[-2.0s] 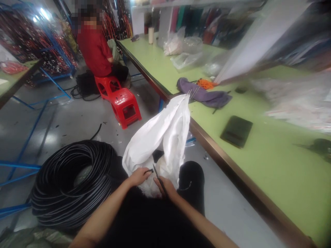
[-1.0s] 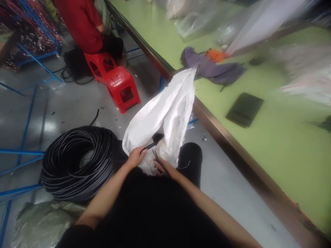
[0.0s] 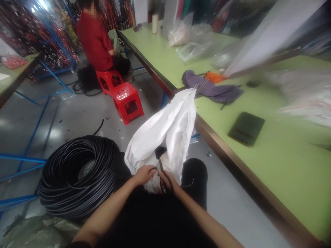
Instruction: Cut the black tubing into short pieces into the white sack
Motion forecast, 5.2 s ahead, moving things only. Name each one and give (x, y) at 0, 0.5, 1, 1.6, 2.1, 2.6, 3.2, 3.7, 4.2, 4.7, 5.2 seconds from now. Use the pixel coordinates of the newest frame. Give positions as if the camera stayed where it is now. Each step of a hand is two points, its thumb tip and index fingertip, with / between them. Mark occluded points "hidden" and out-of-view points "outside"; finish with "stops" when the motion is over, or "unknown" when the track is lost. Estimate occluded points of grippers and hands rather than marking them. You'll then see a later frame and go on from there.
long black tubing: (153, 170) (153, 170) (154, 163) (150, 165) (153, 176) (151, 159) (153, 164) (151, 168) (153, 172) stops
left hand: (155, 170)/(157, 171) (151, 173)/(152, 174) (153, 166)/(153, 168) (152, 166)/(152, 169) (155, 180)/(156, 169) (149, 163)/(150, 165) (153, 166)/(153, 170) (154, 169)/(155, 170) (151, 175)/(153, 171) (151, 173)/(153, 174) (154, 172)/(153, 176)
right hand: (158, 170)/(159, 178) (161, 167)/(161, 175) (155, 175)/(155, 174) (157, 175)/(159, 182) (158, 170)/(159, 175) (156, 176)/(156, 173) (155, 176)/(157, 181) (157, 173)/(159, 180) (161, 168)/(162, 175) (156, 180)/(155, 179) (158, 179)/(164, 187)

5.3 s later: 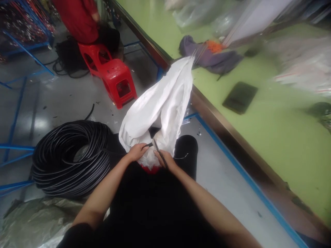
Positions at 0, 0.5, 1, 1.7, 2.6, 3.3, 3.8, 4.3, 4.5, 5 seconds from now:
black-handled scissors: (159, 153) (159, 147) (157, 157) (159, 157) (157, 159) (156, 160) (157, 160) (156, 157) (157, 154) (159, 154)
right hand: (153, 151)/(158, 159) (153, 142)/(155, 146) (150, 156)/(150, 153) (152, 153)/(153, 160) (151, 157)/(151, 155) (150, 158)/(153, 164) (150, 158)/(152, 162) (151, 156)/(154, 162) (151, 153)/(153, 159) (155, 149)/(154, 154)

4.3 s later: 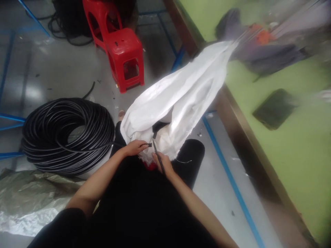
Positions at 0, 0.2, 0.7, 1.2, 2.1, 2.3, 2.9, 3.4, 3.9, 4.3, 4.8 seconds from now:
left hand: (148, 146)/(145, 150) (151, 149)/(152, 148) (146, 142)/(146, 144) (149, 147)/(146, 150) (148, 148)/(144, 153) (149, 147)/(144, 152) (147, 148)/(147, 149) (149, 146)/(148, 148) (148, 145)/(147, 147) (149, 149)/(149, 150) (148, 154)/(149, 151)
right hand: (153, 153)/(154, 159) (153, 150)/(154, 156) (159, 147)/(155, 150) (151, 154)/(151, 154) (151, 155)/(151, 159) (152, 154)/(152, 158) (157, 148)/(156, 152) (150, 155)/(150, 151) (150, 155)/(152, 160) (153, 151)/(153, 155) (152, 151)/(153, 153)

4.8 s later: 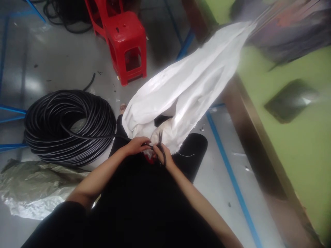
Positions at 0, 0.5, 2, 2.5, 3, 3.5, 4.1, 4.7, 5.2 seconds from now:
long black tubing: (147, 144) (149, 134) (151, 142) (152, 134) (149, 136) (149, 137) (148, 140) (147, 145) (151, 141)
left hand: (150, 148)/(151, 144) (147, 136)/(146, 137) (150, 145)/(151, 143) (150, 136)/(149, 138) (150, 137)/(149, 140) (149, 137)/(147, 141) (150, 140)/(145, 145) (149, 142)/(148, 145) (150, 142)/(150, 142)
right hand: (154, 145)/(155, 146) (157, 145)/(156, 143) (159, 142)/(159, 148) (151, 148)/(152, 144) (153, 147)/(154, 153) (152, 148)/(152, 150) (154, 146)/(155, 150) (159, 140)/(159, 142) (161, 142)/(160, 141)

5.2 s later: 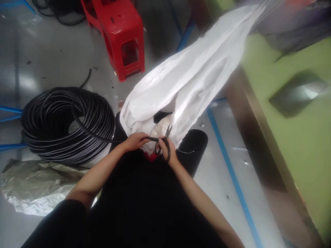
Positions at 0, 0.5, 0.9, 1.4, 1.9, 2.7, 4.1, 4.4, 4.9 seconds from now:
black-handled scissors: (165, 143) (157, 147) (157, 148) (159, 145) (163, 144) (157, 148) stops
long black tubing: (151, 138) (150, 131) (153, 134) (148, 135) (150, 140) (150, 136) (148, 134) (149, 138) (149, 137)
right hand: (160, 139)/(159, 138) (150, 145)/(151, 141) (151, 144)/(151, 145) (153, 142)/(155, 149) (157, 139)/(157, 142) (151, 145)/(152, 147) (151, 147)/(152, 143) (149, 148)/(151, 144) (150, 147)/(152, 149)

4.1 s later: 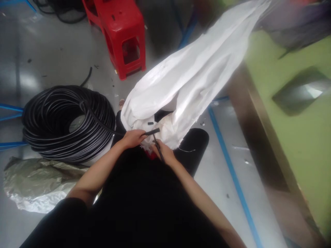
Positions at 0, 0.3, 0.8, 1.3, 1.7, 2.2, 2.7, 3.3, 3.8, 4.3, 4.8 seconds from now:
black-handled scissors: (158, 147) (157, 148) (158, 148) (160, 145) (163, 143) (157, 146) stops
long black tubing: (148, 133) (150, 137) (150, 135) (147, 137) (149, 142) (147, 130) (148, 134) (149, 142) (147, 131) (149, 135) (146, 136)
left hand: (147, 136)/(145, 138) (147, 139)/(145, 142) (148, 138)/(146, 140) (148, 140)/(147, 142) (149, 144)/(148, 144) (146, 133)/(145, 135) (148, 137)/(146, 139) (151, 145)/(151, 145) (146, 133)/(146, 135) (149, 137)/(147, 139) (149, 139)/(149, 140)
right hand: (151, 145)/(153, 142) (150, 147)/(151, 142) (151, 146)/(152, 147) (153, 142)/(154, 147) (156, 138)/(157, 144) (151, 146)/(151, 143) (151, 145)/(152, 149) (152, 142)/(153, 146) (153, 143)/(153, 145) (150, 146)/(151, 147) (152, 143)/(153, 149)

